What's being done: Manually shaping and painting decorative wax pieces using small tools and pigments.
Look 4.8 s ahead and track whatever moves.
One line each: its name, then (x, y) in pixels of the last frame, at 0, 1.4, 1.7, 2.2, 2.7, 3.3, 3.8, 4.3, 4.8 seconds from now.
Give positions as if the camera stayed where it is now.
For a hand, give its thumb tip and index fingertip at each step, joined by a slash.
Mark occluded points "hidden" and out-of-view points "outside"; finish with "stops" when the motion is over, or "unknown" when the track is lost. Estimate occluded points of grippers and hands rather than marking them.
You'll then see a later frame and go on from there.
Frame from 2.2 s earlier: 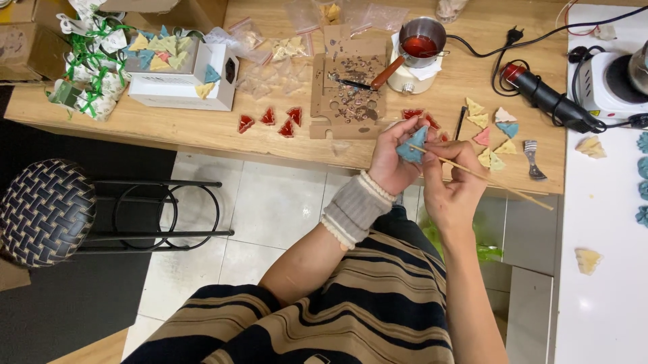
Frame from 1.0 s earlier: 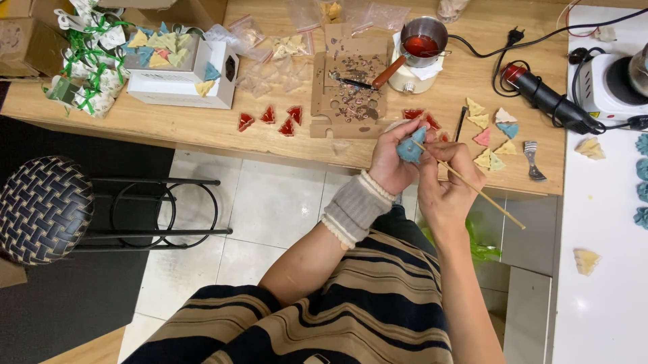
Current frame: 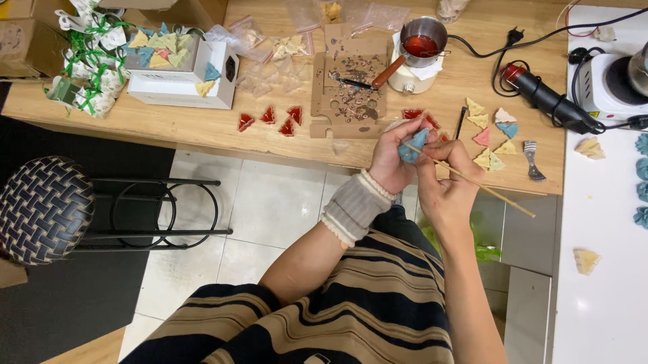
blue tree-shaped wax piece: (412, 148) (410, 146) (408, 144) (411, 151) (413, 145) (410, 144) (396, 137) (401, 143) (406, 154)
clear plastic tree mold: (412, 148) (410, 146) (408, 145) (410, 153) (412, 146) (410, 145) (396, 137) (401, 143) (406, 154)
wooden skewer: (470, 180) (460, 188) (458, 184) (473, 183) (467, 183) (490, 181) (495, 151) (467, 113) (471, 120)
left hand: (416, 118)/(424, 127) (405, 115)/(423, 126) (405, 113)/(423, 127) (406, 117)/(426, 131) (409, 112)/(428, 128) (405, 111)/(425, 125) (382, 116)/(403, 122) (394, 139)/(403, 129) (402, 171)/(416, 143)
right hand: (424, 155)/(429, 159) (419, 158)/(426, 161) (415, 159)/(419, 162) (420, 165)/(424, 166) (416, 160)/(420, 161) (433, 161)/(437, 163) (465, 157)/(462, 158) (467, 137)/(479, 145) (529, 185)/(533, 199)

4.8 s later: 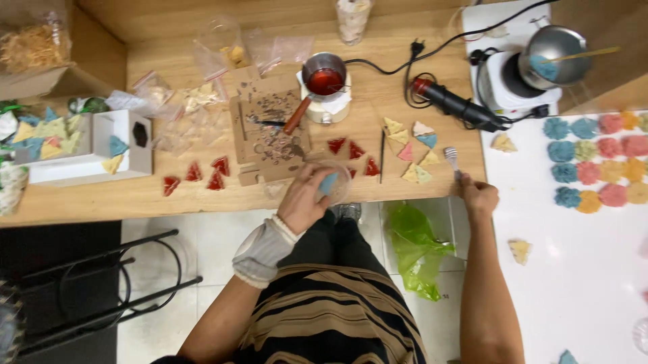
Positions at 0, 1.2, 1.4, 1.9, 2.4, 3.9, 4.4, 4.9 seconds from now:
blue tree-shaped wax piece: (328, 183) (340, 174) (336, 176) (323, 180) (325, 182) (327, 181) (326, 181) (333, 181)
metal fork-like scraper: (455, 166) (337, 201) (338, 202) (350, 205) (344, 204) (344, 206) (342, 205) (367, 209)
left hand: (328, 200)/(334, 170) (333, 191)/(320, 154) (335, 193)/(322, 155) (330, 192)/(318, 159) (330, 193)/(321, 160) (330, 192)/(321, 162) (330, 193)/(324, 171) (335, 196)/(323, 161)
right hand: (465, 175)/(472, 187) (368, 186)/(369, 194) (365, 184)/(366, 193) (372, 185)/(371, 193) (367, 184)/(366, 196) (362, 188)/(363, 202) (369, 193)/(366, 200) (387, 190)/(383, 199)

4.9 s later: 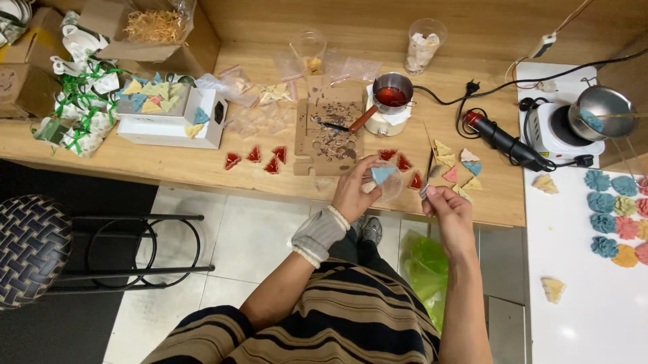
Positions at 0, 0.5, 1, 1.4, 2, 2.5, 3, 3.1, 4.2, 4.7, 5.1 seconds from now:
blue tree-shaped wax piece: (382, 175) (379, 161) (379, 172) (393, 174) (385, 180) (386, 168) (386, 175) (384, 176) (474, 193) (521, 233) (516, 223)
clear plastic tree mold: (382, 175) (379, 160) (380, 171) (393, 173) (384, 177) (384, 165) (385, 171) (382, 172) (419, 191) (485, 203) (489, 198)
metal fork-like scraper: (429, 184) (461, 197) (482, 207) stops
left hand: (381, 189)/(377, 155) (369, 168)/(373, 160) (363, 166)/(386, 174) (376, 172)/(397, 182) (384, 177)/(378, 157) (383, 175)/(376, 153) (383, 180)/(375, 158) (380, 180)/(375, 161) (407, 185)/(412, 182) (485, 196)/(480, 194) (513, 181)/(503, 187)
right hand: (431, 191)/(425, 199) (480, 211)/(475, 217) (480, 202)/(491, 198) (405, 180)/(402, 170) (396, 179)/(396, 176) (398, 178)/(391, 175) (398, 181)/(393, 181) (394, 184)/(397, 178) (490, 199)/(485, 198) (538, 240)/(531, 241) (534, 230)/(531, 229)

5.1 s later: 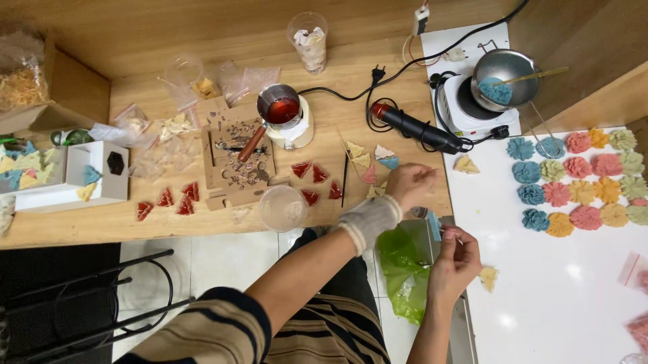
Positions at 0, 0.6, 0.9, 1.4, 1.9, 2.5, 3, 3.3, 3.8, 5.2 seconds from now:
blue tree-shaped wax piece: (433, 225) (277, 209) (273, 216) (281, 222) (285, 210) (289, 208) (290, 207) (291, 207) (292, 204) (285, 201)
clear plastic tree mold: (420, 193) (402, 195) stops
metal fork-like scraper: (420, 211) (420, 211) (419, 207) (394, 213) (298, 208) (306, 200) (310, 195) (311, 195) (304, 200) (307, 203)
left hand: (433, 175)/(428, 182) (258, 206)/(284, 205) (250, 211)/(277, 206) (260, 217)/(284, 205) (280, 223)/(288, 200) (287, 221)/(292, 196) (286, 221)/(291, 191) (287, 220)/(292, 192) (288, 217)/(292, 191) (283, 211)/(285, 186)
right hand: (451, 231)/(449, 229) (347, 204)/(359, 193) (425, 203)/(428, 223) (399, 207)/(394, 214) (304, 200)/(302, 205) (312, 191)/(310, 199) (315, 187)/(313, 197) (316, 186)/(314, 194) (307, 191)/(307, 200) (311, 196)/(312, 198)

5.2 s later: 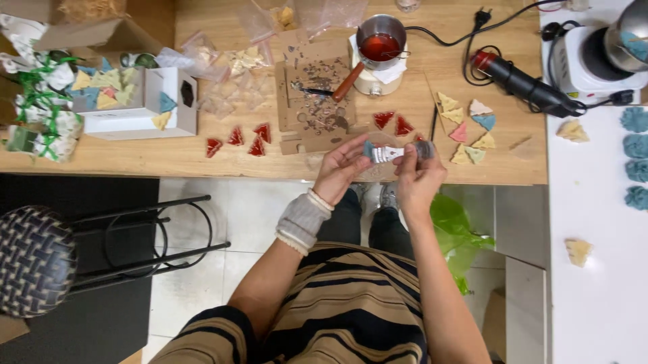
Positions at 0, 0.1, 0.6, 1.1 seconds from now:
blue tree-shaped wax piece: (368, 151) (370, 150) (371, 147) (359, 139)
left hand: (367, 161)/(368, 136) (366, 160)/(368, 135) (362, 153)/(368, 133) (353, 147)/(355, 124)

